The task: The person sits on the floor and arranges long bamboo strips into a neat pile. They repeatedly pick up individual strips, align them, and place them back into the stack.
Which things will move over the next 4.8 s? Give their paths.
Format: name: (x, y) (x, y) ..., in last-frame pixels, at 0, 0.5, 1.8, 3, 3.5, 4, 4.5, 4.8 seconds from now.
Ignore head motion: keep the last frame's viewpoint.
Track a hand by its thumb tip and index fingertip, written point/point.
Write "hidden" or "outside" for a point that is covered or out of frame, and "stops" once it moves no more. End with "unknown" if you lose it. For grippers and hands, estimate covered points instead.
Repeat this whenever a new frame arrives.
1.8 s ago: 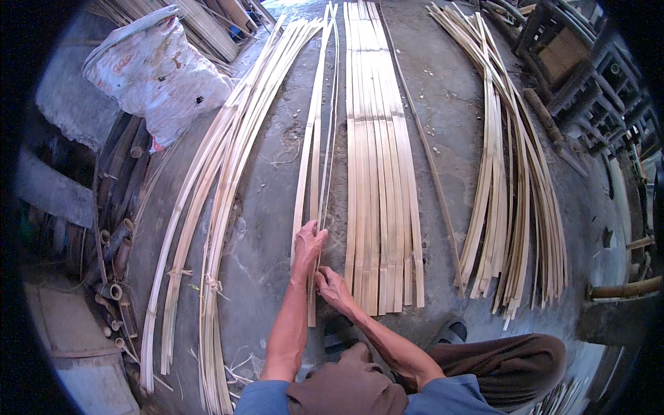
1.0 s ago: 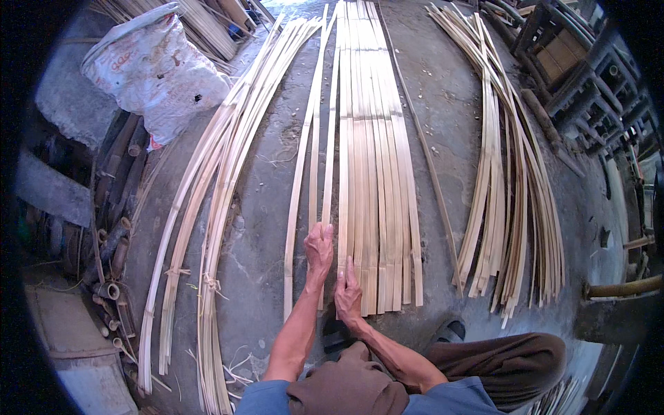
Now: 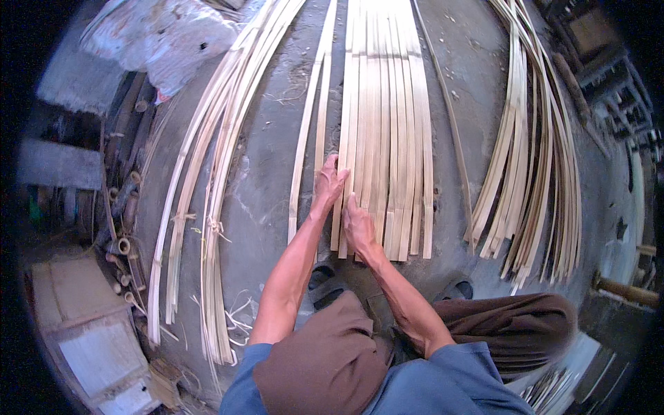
long pale bamboo strip: (305, 119) (305, 119) (305, 119) (339, 101) (332, 107) stops
flat cream bamboo strip: (344, 119) (345, 135) (345, 120) (345, 104) stops
flat cream bamboo strip: (353, 119) (370, 134) hidden hidden hidden hidden hidden hidden
left hand: (346, 170)/(340, 160) (348, 171)/(341, 160) (346, 176)/(337, 160) (344, 172)/(337, 168) (334, 172)/(325, 164) (349, 175)/(338, 159) (342, 174)/(337, 162) (345, 174)/(337, 165)
right hand: (348, 211)/(351, 195) (367, 201)/(372, 189) (343, 226)/(347, 201) (344, 226)/(348, 204) (342, 225)/(346, 203) (344, 223)/(352, 200) (348, 220)/(353, 199) (348, 219)/(354, 199)

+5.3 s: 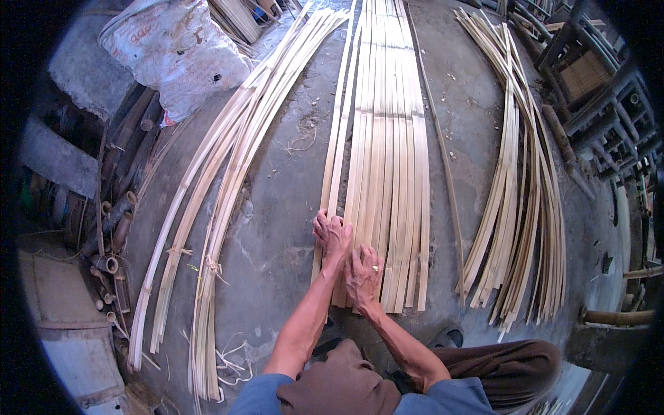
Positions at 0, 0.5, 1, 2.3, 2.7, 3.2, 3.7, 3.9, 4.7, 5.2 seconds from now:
long pale bamboo strip: (337, 166) (337, 166) (337, 166) (337, 166) (340, 164) (352, 167) (354, 167) (351, 166) (343, 189) (320, 174)
long pale bamboo strip: (360, 166) (359, 164) (391, 166) (401, 166) (402, 167) (398, 167) (401, 167) (398, 167) (397, 184) (402, 180)
left hand: (348, 225)/(340, 222) (343, 219)/(338, 220) (348, 217)/(342, 212) (359, 231)/(347, 215) (341, 235)/(327, 217) (351, 239)/(339, 221) (352, 236)/(340, 219) (348, 233)/(337, 215) (345, 225)/(345, 222) (319, 208)/(322, 218)
right hand: (348, 265)/(354, 251) (346, 257)/(353, 250) (383, 241)/(378, 245) (390, 244)/(386, 248) stops

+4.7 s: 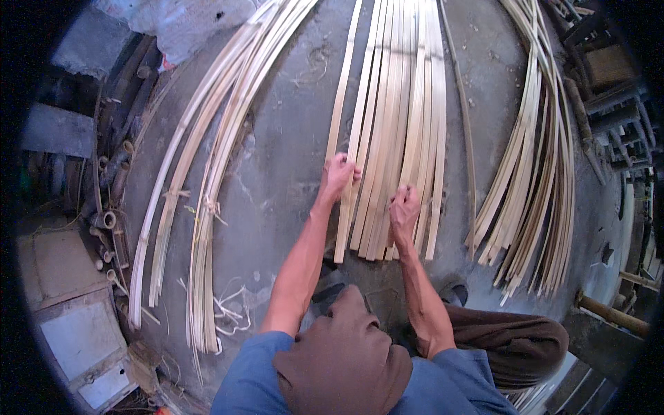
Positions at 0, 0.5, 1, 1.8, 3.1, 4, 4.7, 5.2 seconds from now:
long pale bamboo strip: (356, 124) (333, 105) (296, 100) (311, 88) stops
long tan bamboo strip: (334, 124) (334, 124) (334, 124) (347, 92) (366, 97) (369, 104) (360, 128) (369, 96)
long pale bamboo strip: (414, 124) (420, 121) (414, 115) (417, 109) (420, 107) (417, 112) (414, 131) (415, 110)
left hand: (356, 162)/(357, 160) (330, 141)/(332, 152) (292, 158)/(288, 165) (330, 182)/(323, 180) (352, 152)/(349, 160) (359, 174)/(348, 157) (352, 167)/(345, 154) (352, 200)/(344, 180)

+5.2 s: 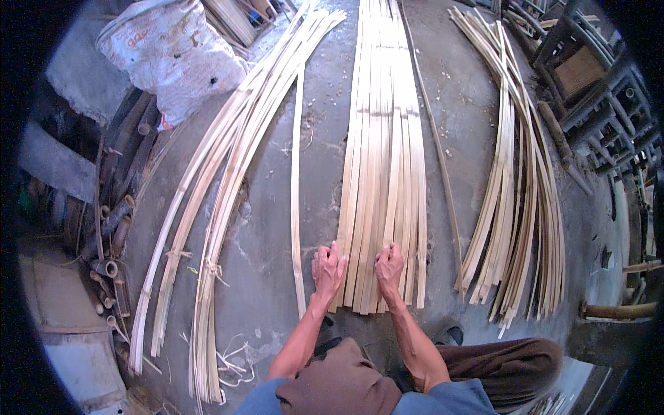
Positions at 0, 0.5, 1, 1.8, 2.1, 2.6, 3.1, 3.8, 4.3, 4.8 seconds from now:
long pale bamboo strip: (296, 166) (296, 166) (296, 166) (296, 166) (298, 160) (301, 158) (300, 161) (333, 161) (343, 181) (341, 190)
long pale bamboo strip: (394, 169) (398, 164) (388, 162) (350, 160) (342, 161) (344, 162) (347, 165) (391, 164) (409, 180) (411, 185)
left hand: (343, 260)/(334, 242) (343, 260)/(335, 241) (345, 261)/(335, 242) (312, 247)/(295, 235) (303, 244)/(289, 233) (303, 243)/(294, 231) (296, 235)/(294, 230) (328, 221)/(319, 210) (340, 213)/(339, 205) (342, 218)/(332, 195)
right hand: (386, 244)/(383, 248) (389, 244)/(384, 248) (382, 244)/(381, 240) (345, 243)/(339, 243) (333, 245)/(327, 245) (329, 247)/(339, 230) (339, 243)/(347, 231) (386, 239)/(393, 230) (406, 239)/(403, 239) (415, 236)/(413, 237)

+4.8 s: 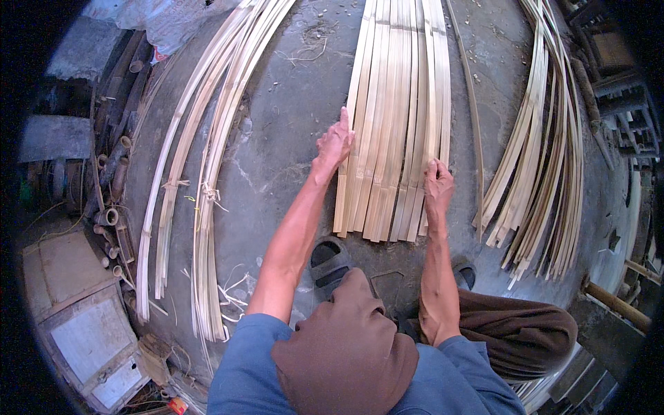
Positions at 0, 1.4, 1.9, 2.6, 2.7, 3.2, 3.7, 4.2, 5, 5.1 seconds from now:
long pale bamboo strip: (352, 102) (364, 75) (378, 73) (394, 77) (390, 75) stops
long pale bamboo strip: (432, 104) (373, 76) (399, 75) (422, 82) (418, 81) (457, 98) stops
left hand: (352, 134)/(340, 109) (351, 144)/(348, 139) (369, 134)/(369, 144) (400, 140)/(405, 150) (399, 142)/(403, 151) (390, 143)/(393, 152) (386, 143)/(388, 154) (382, 140)/(386, 149) stops
right hand: (433, 160)/(431, 161) (365, 171)/(370, 159) (385, 154)/(391, 143) (406, 161)/(415, 151) (409, 161)/(412, 156) (446, 166)/(454, 158) (445, 182)/(452, 172) (441, 183)/(450, 173) stops

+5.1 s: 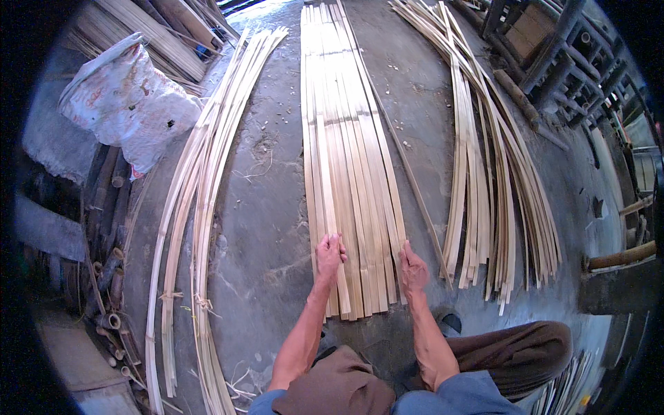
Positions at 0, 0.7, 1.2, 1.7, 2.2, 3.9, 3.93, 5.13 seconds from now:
long pale bamboo strip: (326, 176) (325, 176) (335, 172) (333, 177) (340, 176) (376, 173) (378, 173) (329, 176)
long pale bamboo strip: (392, 175) (393, 169) (379, 169) (379, 169) (379, 169) hidden hidden hidden
left hand: (335, 234)/(341, 237) (334, 232)/(343, 236) (346, 227)/(352, 231) (325, 238)/(315, 227) (332, 248)/(321, 229) (382, 270)/(380, 251) (382, 271)/(380, 253) (318, 244)/(311, 241)
right hand: (401, 253)/(406, 243) (410, 251)/(415, 241) (361, 249)/(362, 238) (349, 259)/(356, 243) (346, 261)/(354, 245) (386, 251)/(391, 240) (385, 251)/(390, 239) (336, 262)/(342, 248)

